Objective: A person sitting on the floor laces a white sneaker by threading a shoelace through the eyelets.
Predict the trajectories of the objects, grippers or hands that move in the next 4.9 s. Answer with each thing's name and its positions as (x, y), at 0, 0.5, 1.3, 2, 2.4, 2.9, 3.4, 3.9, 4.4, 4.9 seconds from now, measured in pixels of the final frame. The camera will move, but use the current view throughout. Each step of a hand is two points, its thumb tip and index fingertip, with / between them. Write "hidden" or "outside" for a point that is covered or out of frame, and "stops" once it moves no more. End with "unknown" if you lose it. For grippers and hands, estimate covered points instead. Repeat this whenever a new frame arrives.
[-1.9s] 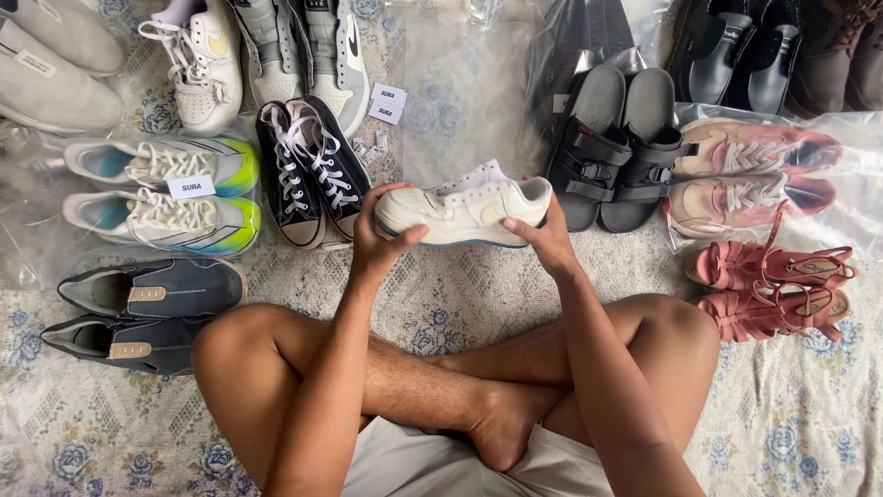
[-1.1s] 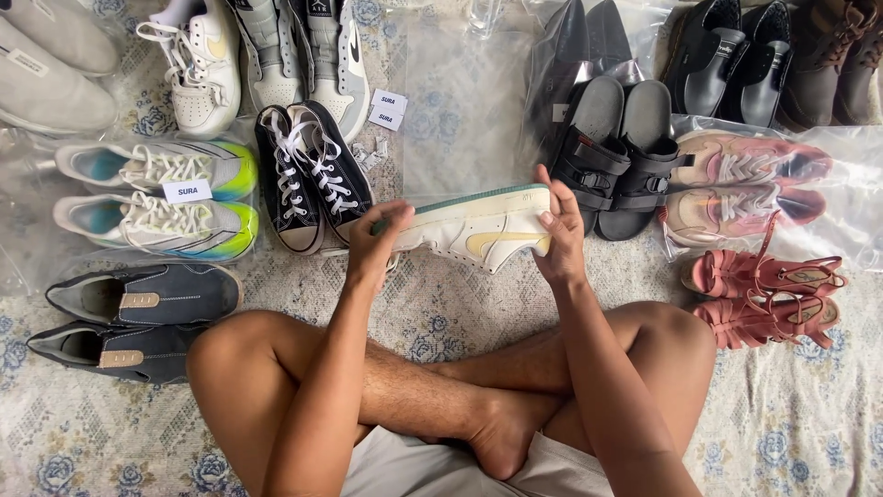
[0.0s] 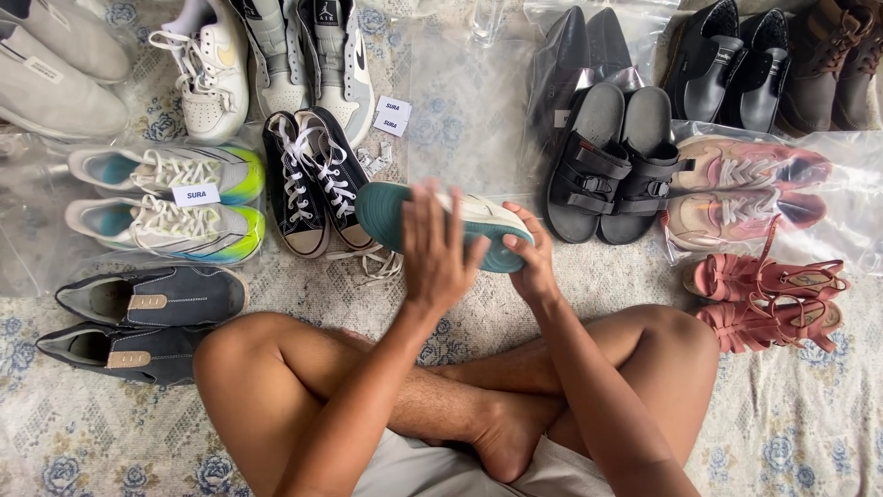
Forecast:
white sneaker with teal sole: (453, 228) (465, 230) (473, 234) (471, 234) (472, 237) (480, 232) (464, 233) stops
left hand: (487, 235)/(456, 184) (420, 205)/(379, 169) (411, 212)/(402, 187) (466, 234)/(437, 188) (439, 271)/(418, 210) (446, 267)/(422, 202) (491, 248)/(456, 248) (395, 233)/(396, 237) (425, 247)/(434, 214) (427, 249)/(429, 200)
right hand: (506, 238)/(506, 203) (526, 240)/(530, 205) (495, 232)/(522, 197) (490, 233)/(523, 196) (506, 261)/(534, 199) (517, 231)/(538, 202) (484, 227)/(506, 210) (506, 219)/(517, 210) stops

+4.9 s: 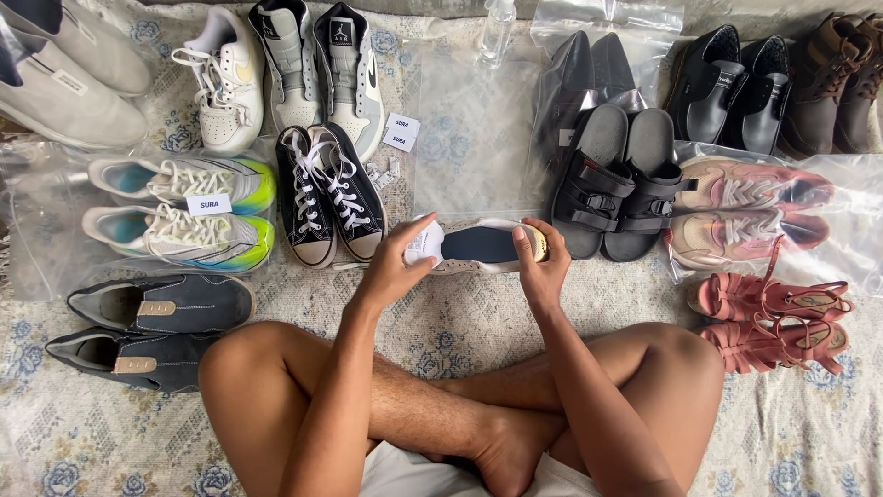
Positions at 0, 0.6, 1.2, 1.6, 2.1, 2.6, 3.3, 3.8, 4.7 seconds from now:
white shoelace: (352, 269) (352, 269) (352, 269) (352, 269) (352, 269) (352, 269) (352, 269) (352, 269) (370, 286)
left hand: (436, 260)/(439, 211) (486, 248)/(432, 237) (474, 270)/(463, 246) (483, 264)/(458, 230) (481, 262)/(467, 238) (487, 264)/(472, 245) (499, 253)/(473, 245) (476, 252)/(469, 227) (392, 287)/(389, 284)
right hand: (513, 231)/(526, 221) (514, 231)/(522, 223) (509, 234)/(519, 227) (511, 231)/(518, 225) (512, 230)/(519, 225) (515, 226)/(518, 229) (510, 233)/(515, 229) (515, 227)/(517, 229) (536, 232)/(542, 220)

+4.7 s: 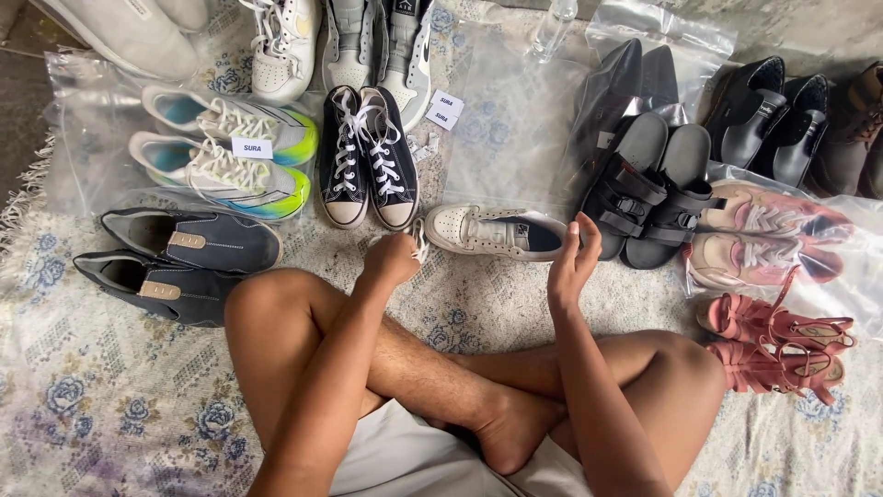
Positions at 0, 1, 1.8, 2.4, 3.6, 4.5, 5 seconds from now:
white shoelace: (417, 248) (460, 249) (479, 258) (472, 256) (407, 239) (499, 245) (484, 229)
left hand: (415, 263)/(413, 259) (443, 221)/(448, 212) (482, 269)/(482, 293) (470, 258)/(469, 256) (482, 266)/(484, 251) (448, 228)/(450, 222) (388, 200)/(393, 194)
right hand: (572, 228)/(578, 218) (498, 256)/(499, 241) (484, 262)/(485, 242) (476, 271)/(476, 249) (479, 265)/(476, 242) (554, 246)/(548, 265) (604, 257)/(602, 280)

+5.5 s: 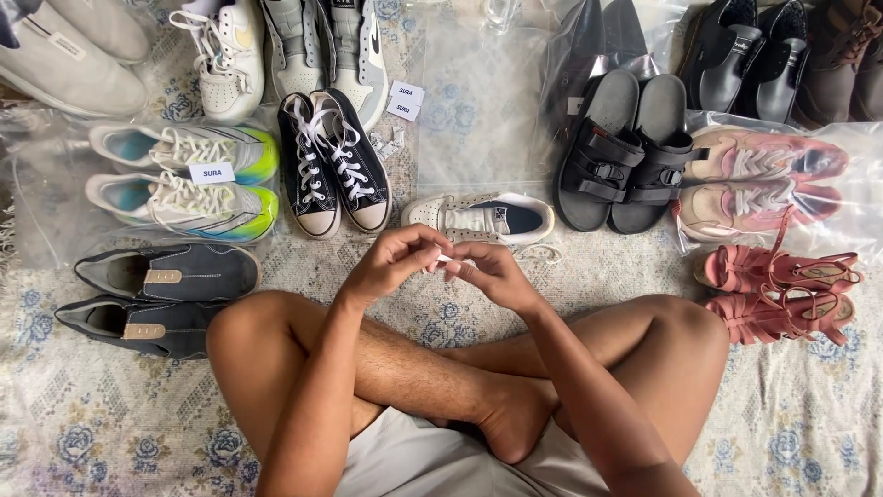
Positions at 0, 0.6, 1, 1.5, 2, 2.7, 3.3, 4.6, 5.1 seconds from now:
white shoelace: (444, 258) (435, 230) (432, 234) (461, 258) (452, 245) (443, 271) (448, 274) (450, 263) (435, 223)
left hand: (436, 256)/(449, 250) (376, 209)/(385, 200) (354, 194)/(358, 200) (467, 266)/(466, 260) (410, 248)/(410, 251) (464, 281)/(466, 283) (454, 278)/(454, 273) (458, 266)/(453, 269) (376, 202)/(379, 211)
right hand: (447, 269)/(440, 262) (511, 244)/(501, 223) (542, 234)/(533, 207) (485, 259)/(468, 235) (519, 249)/(506, 225) (472, 274)/(453, 247) (473, 273)/(456, 246) (471, 267)/(457, 241) (517, 234)/(508, 211)

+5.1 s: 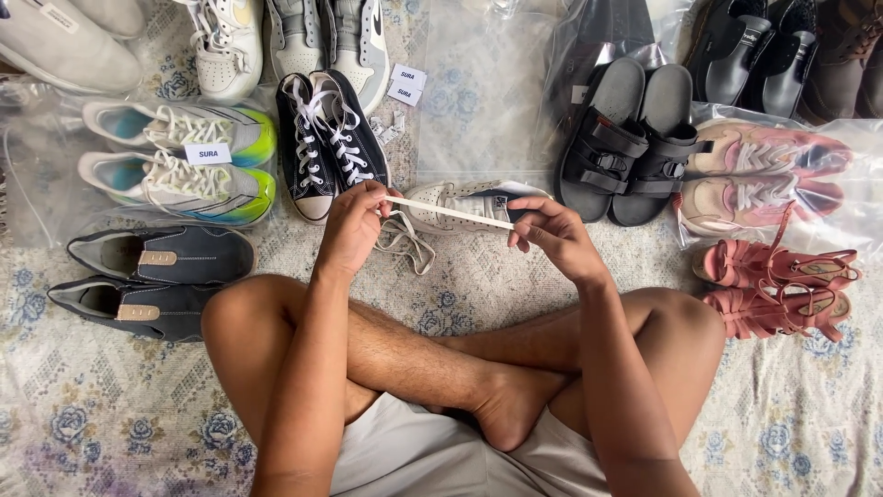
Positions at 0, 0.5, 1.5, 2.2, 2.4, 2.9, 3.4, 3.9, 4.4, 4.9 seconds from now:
white shoelace: (439, 214) (439, 243) (464, 269) (457, 249) (450, 253) (484, 267) (477, 265) (478, 248) (454, 255) (453, 253)
left hand: (379, 192)/(382, 201) (394, 220)/(396, 232) (455, 254)/(461, 242) (455, 254)/(469, 235) (448, 251)/(461, 230) (439, 234)/(453, 217) (464, 267)/(461, 276) (438, 249)/(448, 253) (450, 260)/(467, 247) (442, 255)/(450, 243)
right hand: (520, 227)/(512, 203) (558, 263)/(533, 248) (481, 265)/(482, 266) (475, 243)/(465, 229) (466, 252)/(466, 262) (530, 249)/(529, 260) (497, 263)/(499, 271) (542, 259)/(535, 266) (462, 252)/(455, 220) (460, 256)/(458, 244)

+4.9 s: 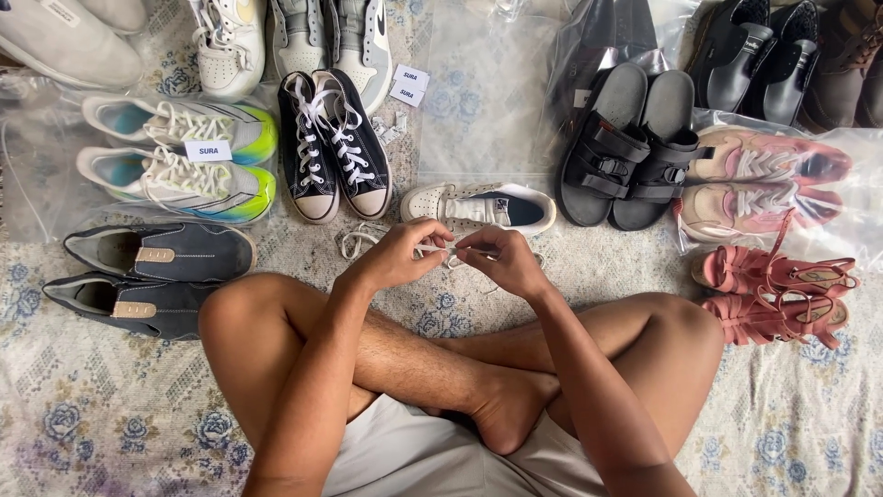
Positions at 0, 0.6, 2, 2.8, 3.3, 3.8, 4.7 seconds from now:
white shoelace: (453, 253) (454, 256) (462, 253) (465, 257) (480, 257) (455, 259) (459, 255)
left hand: (442, 255)/(450, 243) (444, 257)/(441, 264) (447, 255)/(446, 261) (444, 256)/(440, 266) (435, 246)/(436, 254) (451, 252)/(451, 261) (454, 252)/(456, 256)
right hand: (460, 256)/(458, 244) (467, 259)/(467, 264) (468, 264)/(466, 245) (485, 265)/(481, 267) (508, 270)/(511, 260) (464, 260)/(462, 267) (459, 247)/(452, 237)

